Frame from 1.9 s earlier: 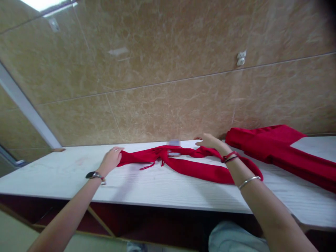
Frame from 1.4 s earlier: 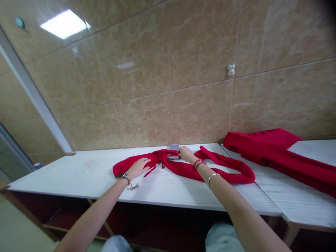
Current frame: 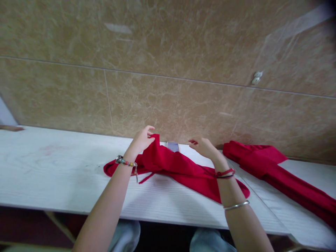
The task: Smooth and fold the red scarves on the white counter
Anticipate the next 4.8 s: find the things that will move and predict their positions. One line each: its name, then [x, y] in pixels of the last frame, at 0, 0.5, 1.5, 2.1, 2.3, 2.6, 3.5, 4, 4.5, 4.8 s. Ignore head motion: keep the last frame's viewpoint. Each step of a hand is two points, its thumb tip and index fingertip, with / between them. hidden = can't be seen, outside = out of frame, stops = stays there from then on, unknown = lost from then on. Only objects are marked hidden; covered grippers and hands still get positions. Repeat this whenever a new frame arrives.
red fringed scarf: [176, 165] [177, 163] [175, 160] [146, 163] [155, 170] [153, 168] [153, 168] [171, 153] [169, 171] [175, 171]
left hand: [155, 138]/[156, 131] [168, 132]/[173, 130] [141, 121]/[142, 124] [100, 126]/[103, 127] [134, 132]/[135, 135] [163, 132]/[164, 135] [127, 114]/[128, 116] [116, 110]/[118, 111] [150, 152]/[148, 151] [175, 149]/[176, 144]
right hand: [190, 146]/[186, 144] [169, 139]/[167, 140] [183, 145]/[185, 146] [240, 144]/[237, 145] [203, 142]/[200, 140] [156, 153]/[152, 141] [167, 149]/[168, 150] [221, 138]/[218, 134] [200, 151]/[197, 152] [192, 149]/[189, 147]

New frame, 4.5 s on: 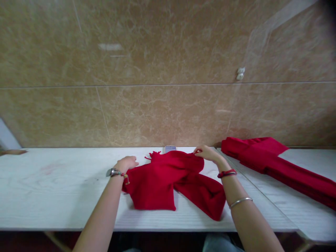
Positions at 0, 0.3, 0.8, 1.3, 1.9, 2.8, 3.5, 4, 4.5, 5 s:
left hand: [146, 159]/[145, 159] [170, 154]/[171, 148] [157, 140]/[157, 144] [162, 165]/[158, 169] [154, 144]/[153, 147] [155, 144]/[155, 146] [135, 151]/[133, 155] [147, 162]/[147, 156] [145, 156]/[145, 159] [157, 164]/[157, 162]
right hand: [196, 152]/[194, 154] [183, 151]/[180, 150] [199, 146]/[194, 147] [181, 158]/[175, 151] [196, 145]/[193, 143] [197, 151]/[195, 150] [205, 143]/[201, 140] [169, 157]/[168, 146] [198, 143]/[191, 139] [186, 154]/[180, 149]

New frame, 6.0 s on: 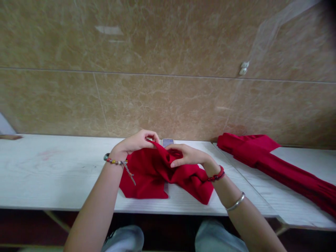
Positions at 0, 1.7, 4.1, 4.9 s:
red fringed scarf: [164, 168] [152, 165] [173, 162] [173, 163]
left hand: [159, 149]/[158, 146] [138, 127]/[138, 128] [156, 133]/[153, 136] [147, 145]/[142, 149]

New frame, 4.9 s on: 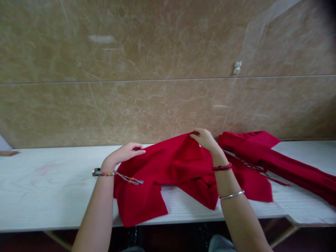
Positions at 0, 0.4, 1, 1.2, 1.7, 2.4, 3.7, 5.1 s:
red fringed scarf: [176, 168] [172, 174] [179, 165] [183, 170] [183, 170] [178, 160] [181, 171] [187, 158]
left hand: [147, 152]/[143, 157] [154, 147]/[153, 152] [138, 149]/[140, 150] [146, 146]/[149, 148] [146, 148]/[149, 150] [117, 139]/[119, 140] [150, 142]/[146, 147] [146, 131]/[145, 135]
right hand: [191, 135]/[188, 135] [161, 154]/[156, 142] [192, 126]/[190, 128] [184, 143]/[182, 139] [170, 137]/[171, 141] [211, 118]/[208, 122] [206, 126]/[206, 129] [218, 118]/[214, 122]

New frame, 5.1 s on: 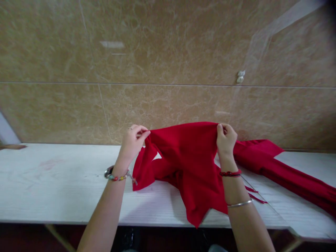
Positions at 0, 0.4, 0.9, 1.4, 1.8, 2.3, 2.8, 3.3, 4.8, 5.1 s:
red fringed scarf: [189, 161] [187, 166] [185, 179] [189, 174] [189, 172] [190, 166] [183, 170] [184, 165] [185, 179] [184, 174]
left hand: [151, 132]/[150, 136] [146, 131]/[147, 136] [166, 138]/[166, 141] [150, 138]/[150, 140] [165, 151]/[168, 151] [144, 134]/[146, 135] [138, 137]/[142, 137] [126, 126]/[130, 123] [156, 146]/[160, 148] [139, 147]/[146, 148]
right hand: [221, 124]/[217, 127] [209, 129]/[207, 133] [171, 149]/[167, 147] [194, 130]/[193, 130] [202, 123]/[200, 127] [207, 125]/[205, 128] [200, 131]/[198, 136] [203, 128]/[200, 132] [168, 153]/[164, 143] [177, 140]/[176, 143]

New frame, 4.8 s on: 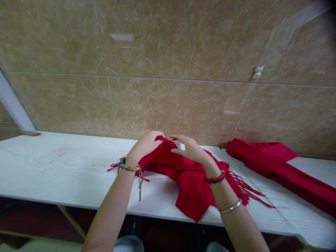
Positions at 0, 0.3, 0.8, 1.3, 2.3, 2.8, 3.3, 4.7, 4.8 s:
red fringed scarf: [189, 175] [189, 170] [184, 169] [189, 173] [158, 143] [139, 172] [144, 177] [147, 175] [152, 173]
left hand: [162, 140]/[166, 143] [145, 140]/[151, 142] [128, 147]/[135, 149] [160, 159]/[160, 140] unknown
right hand: [174, 148]/[170, 138] [183, 135]/[182, 139] [186, 129]/[185, 132] [175, 143]/[173, 143] [166, 103]/[167, 109] [136, 139]/[138, 139] [132, 151]/[130, 147] [126, 159]/[126, 154] [134, 159]/[133, 151]

